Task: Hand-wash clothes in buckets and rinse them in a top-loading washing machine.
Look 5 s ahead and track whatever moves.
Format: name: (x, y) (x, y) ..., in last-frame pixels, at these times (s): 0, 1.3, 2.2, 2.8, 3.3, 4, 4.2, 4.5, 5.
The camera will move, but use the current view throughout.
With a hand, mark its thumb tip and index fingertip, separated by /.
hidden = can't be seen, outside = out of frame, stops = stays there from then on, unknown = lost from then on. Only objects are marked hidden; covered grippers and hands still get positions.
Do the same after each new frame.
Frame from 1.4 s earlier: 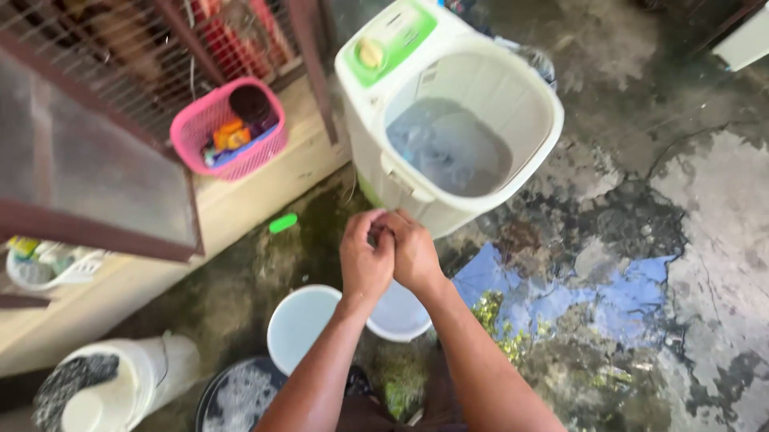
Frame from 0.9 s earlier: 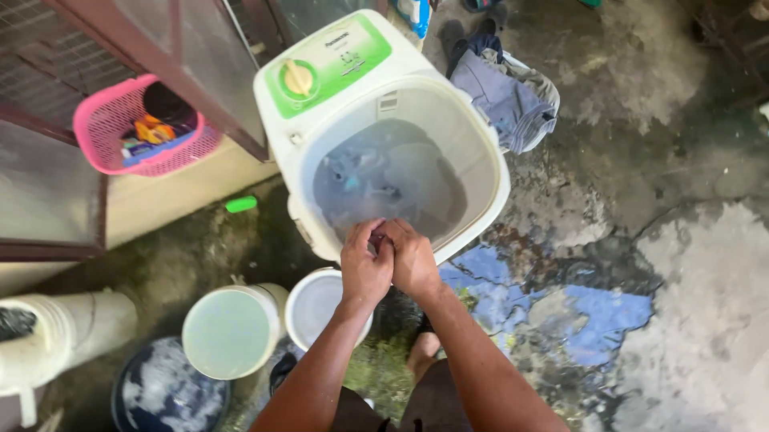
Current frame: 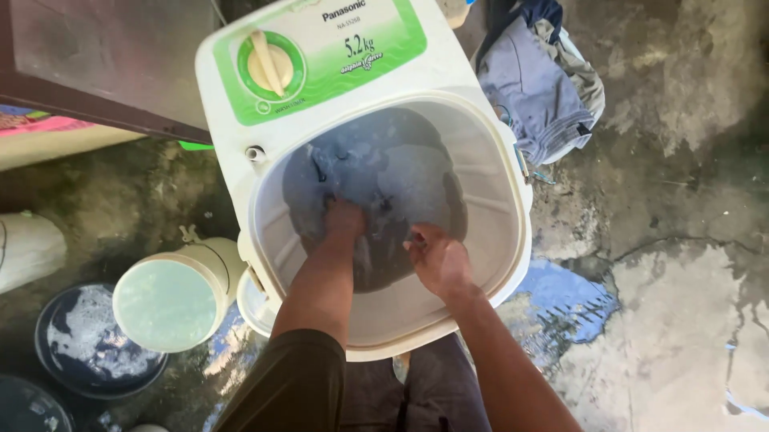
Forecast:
gray patterned garment: hidden (370, 203) (392, 197) (382, 223) (387, 231) (378, 194) (364, 220) (368, 218) (385, 207)
left hand: (363, 226)/(353, 213) (344, 247)/(344, 246) (400, 205)/(397, 189) (359, 203)/(372, 203) (359, 235)/(360, 230) (371, 200)/(353, 175) (332, 233)/(346, 212) (353, 234)/(381, 242) (416, 309)/(401, 247)
right hand: (412, 243)/(418, 227) (419, 223)/(417, 231) (405, 215)/(403, 189) (378, 202)/(370, 209) (410, 169)/(415, 158) (377, 203)/(368, 195) (381, 193)/(373, 184) (381, 125)/(381, 141) (417, 131)/(382, 161)

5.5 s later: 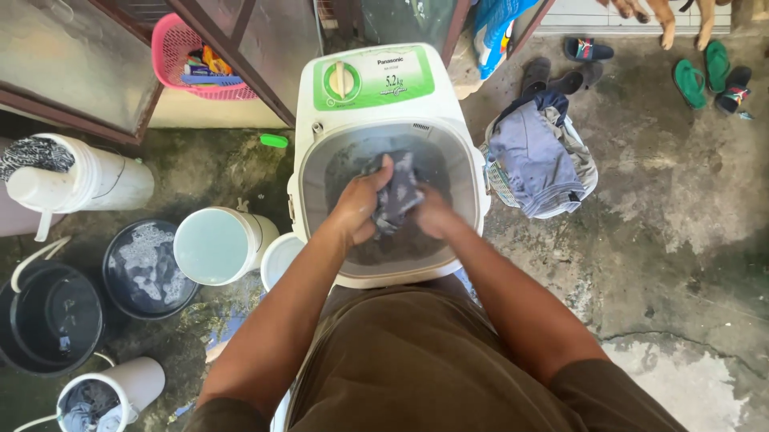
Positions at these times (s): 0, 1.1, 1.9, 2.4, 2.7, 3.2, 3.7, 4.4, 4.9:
gray patterned garment: (396, 194) (391, 198) (384, 196) (380, 206) (367, 209) (356, 167) (349, 179) (392, 227) (386, 250)
small pale pink garment: hidden hidden hidden hidden hidden hidden (399, 218) (405, 211) (421, 198)
left hand: (387, 159)/(406, 172) (372, 188)/(371, 176) (385, 204)/(384, 187) (386, 166)/(395, 186) (352, 189)/(347, 193) (339, 156)/(345, 136) (344, 170)/(355, 171) (392, 238)/(384, 196) (402, 213)/(400, 216)
right hand: (409, 203)/(408, 183) (407, 183)/(411, 175) (378, 148)/(389, 150) (386, 242)/(384, 227) (402, 203)/(410, 189) (400, 154)/(403, 142) (402, 229)/(402, 223) (410, 219)/(407, 202) (421, 204)/(422, 201)

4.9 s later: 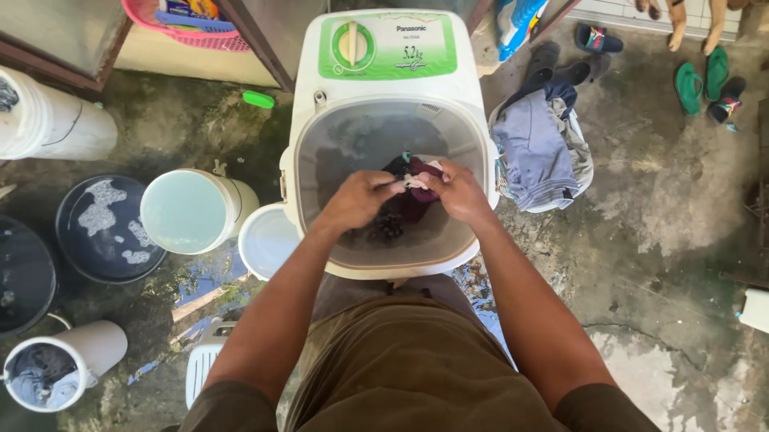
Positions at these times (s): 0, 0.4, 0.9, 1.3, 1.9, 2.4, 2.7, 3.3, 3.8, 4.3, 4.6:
maroon garment: (415, 198) (415, 192) (405, 172) (422, 171) (420, 190) (419, 203) (393, 192) (401, 211) (402, 200) (408, 176) (404, 171)
small pale pink garment: (419, 172) (413, 159) (405, 144) (404, 162) (403, 186) (391, 203) (415, 202) (431, 196) (439, 180) (361, 160) (367, 155)
small teal cloth: hidden hidden hidden hidden (393, 216) (367, 226) (386, 224) (361, 230) (379, 221) stops
small black garment: (396, 168) (383, 148) (424, 190) (446, 191) hidden hidden hidden (392, 184) (398, 178) (382, 176) (379, 168)
left hand: (399, 188)/(395, 190) (419, 175)/(422, 186) (396, 197)/(393, 154) (397, 187)/(390, 166) (399, 203)/(384, 177) (382, 188)/(381, 194) (391, 174)/(403, 184) (390, 206)/(388, 191) (397, 173)/(395, 190) (389, 185)/(391, 183) (388, 173)/(390, 177)
right hand: (418, 177)/(419, 174) (410, 206)/(407, 189) (413, 192)/(416, 173) (453, 167)/(446, 153) (402, 203)/(401, 184) (415, 186)/(415, 190) (409, 185)/(412, 168) (425, 162)/(428, 169) (433, 167)/(430, 161) (415, 169)/(414, 179) (397, 187)/(399, 165)

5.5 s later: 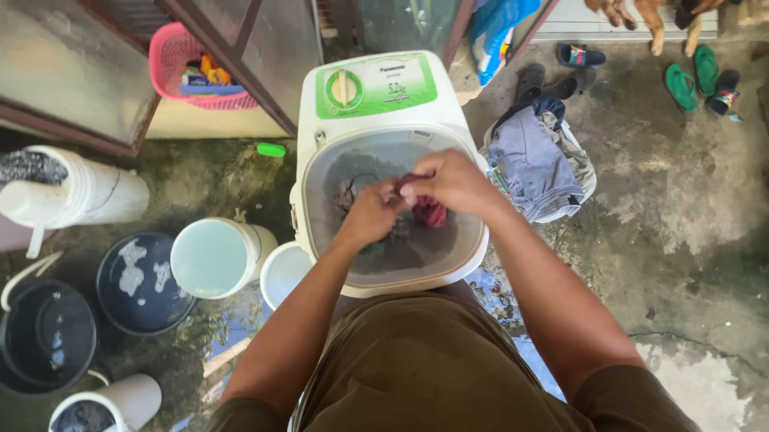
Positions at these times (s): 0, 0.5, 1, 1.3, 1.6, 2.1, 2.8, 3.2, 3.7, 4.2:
maroon garment: (424, 204) (399, 182) (361, 151) (368, 192) (360, 187) (360, 183) (411, 190) (386, 189) (397, 161) (381, 194)
left hand: (411, 205)/(405, 186) (349, 158)/(341, 148) (327, 134)/(366, 136) (336, 157)/(360, 153) (305, 154)/(344, 150) (276, 168)/(275, 158) (416, 153)/(433, 141) (394, 216)/(386, 197) (381, 136)/(411, 128) (340, 175)/(336, 187)
right hand: (408, 192)/(416, 192) (447, 146)/(457, 141) (391, 182)/(398, 182) (375, 183)/(383, 178) (371, 171)/(382, 184) (480, 72)/(475, 70) (380, 183)/(372, 173) (382, 151)/(377, 140) (399, 132)/(381, 127) (419, 127)/(411, 135)

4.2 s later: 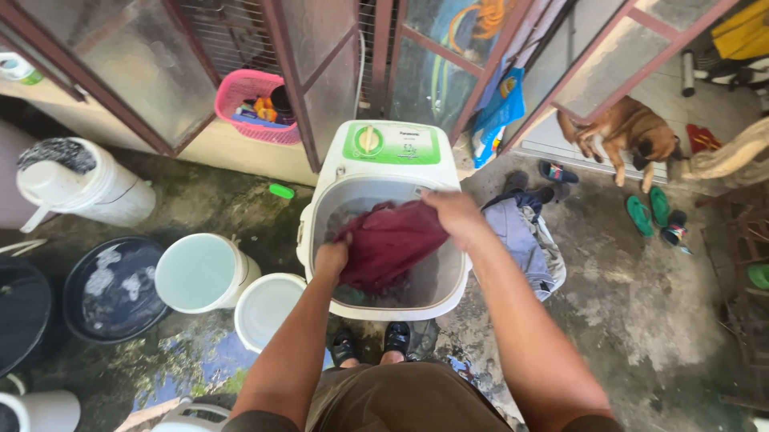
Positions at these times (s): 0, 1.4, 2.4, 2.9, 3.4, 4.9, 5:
maroon garment: (388, 244) (403, 279) (412, 313) stops
left hand: (349, 231)/(342, 244) (382, 287)/(363, 267) (392, 302)/(391, 300) (376, 275)/(371, 274) (373, 250)/(368, 256) (380, 303)/(363, 300) (379, 308)/(367, 313)
right hand: (424, 196)/(417, 202) (413, 299)/(424, 284) (402, 300)/(398, 281) (399, 319)/(404, 312) (395, 265)/(391, 271) (402, 275)/(398, 277) (399, 279)/(395, 279)

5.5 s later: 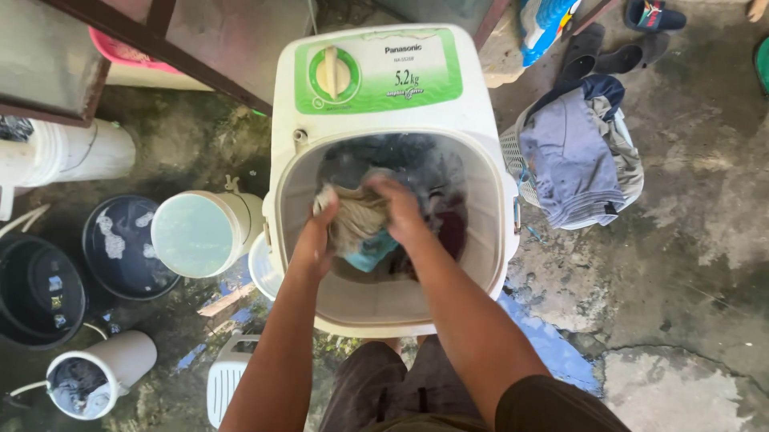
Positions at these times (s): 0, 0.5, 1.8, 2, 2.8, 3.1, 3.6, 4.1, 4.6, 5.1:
small teal cloth: (373, 250) hidden (379, 221) (381, 220) (387, 219) hidden hidden hidden hidden hidden
beige checked cloth: (356, 216) (372, 195) (371, 183) (371, 198) (372, 183) (373, 199) (385, 204) (406, 243) (424, 268) (428, 288)
left hand: (336, 208)/(348, 203) (364, 208)/(377, 204) (348, 200)/(345, 203) (358, 183)/(366, 193) (354, 187)/(336, 190) (350, 186)/(366, 189) (380, 205)/(391, 207) (375, 259)/(377, 219) (358, 251)/(374, 243) (264, 236)/(281, 245)
right hand: (374, 180)/(365, 185) (368, 210)/(371, 218) (401, 198)/(411, 189) (386, 188)/(389, 192) (412, 186)/(423, 175) (379, 188)/(378, 178) (392, 186)/(393, 188) (433, 247)/(428, 232) (509, 216)/(497, 190) (607, 205)/(578, 209)

